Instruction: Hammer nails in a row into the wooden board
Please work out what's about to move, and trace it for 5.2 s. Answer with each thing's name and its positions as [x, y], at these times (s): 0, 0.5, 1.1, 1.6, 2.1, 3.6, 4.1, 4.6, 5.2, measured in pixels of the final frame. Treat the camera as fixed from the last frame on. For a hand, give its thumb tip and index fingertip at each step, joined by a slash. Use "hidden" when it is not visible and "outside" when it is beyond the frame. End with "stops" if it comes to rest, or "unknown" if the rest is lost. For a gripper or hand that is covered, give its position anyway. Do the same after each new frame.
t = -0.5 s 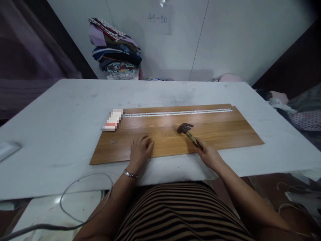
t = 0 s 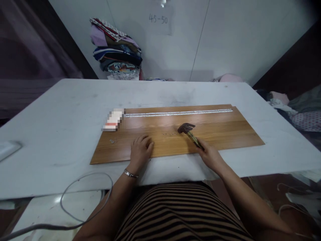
left hand: [151, 143]/[151, 140] [151, 143]/[151, 139] [152, 143]/[151, 139] [152, 143]/[151, 139] [152, 143]/[151, 140] [144, 141]/[146, 142] [102, 143]/[105, 142] [117, 142]/[117, 144] [119, 145]/[120, 148]

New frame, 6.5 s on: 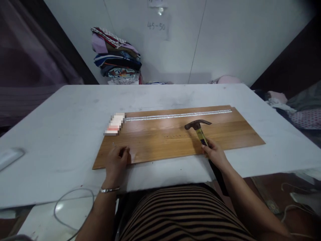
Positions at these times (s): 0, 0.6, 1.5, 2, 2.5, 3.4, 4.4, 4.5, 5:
left hand: [127, 149]/[128, 149] [166, 148]/[168, 150] [170, 149]/[171, 151] [172, 154]/[176, 155] [133, 141]/[136, 139] [168, 122]/[166, 124] [182, 133]/[185, 125] stops

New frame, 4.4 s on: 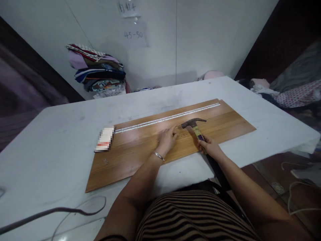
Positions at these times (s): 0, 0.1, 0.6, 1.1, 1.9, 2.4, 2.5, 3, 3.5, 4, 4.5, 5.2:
claw hammer with yellow and black handle: [200, 136] [200, 136] [200, 136] [200, 136] [200, 136] [199, 141] [199, 142] [197, 142] stops
left hand: [176, 135]/[177, 126] [177, 135]/[178, 126] [176, 135]/[178, 126] [179, 137]/[180, 127] [178, 137]/[179, 138] stops
right hand: [197, 141]/[197, 140] [197, 141]/[198, 140] [197, 141]/[198, 141] [197, 141]/[198, 140] [197, 142]/[198, 140] [200, 149]/[197, 137] [200, 150]/[197, 137] stops

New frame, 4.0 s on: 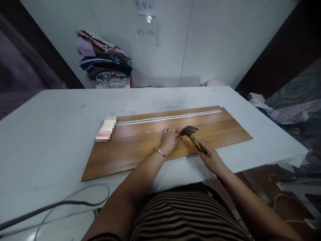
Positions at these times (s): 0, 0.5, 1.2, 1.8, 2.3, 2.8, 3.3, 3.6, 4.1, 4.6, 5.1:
left hand: [180, 138]/[181, 137] [180, 138]/[181, 138] [181, 137]/[181, 138] [178, 137]/[180, 137] [160, 130]/[162, 130] [150, 134]/[150, 139] stops

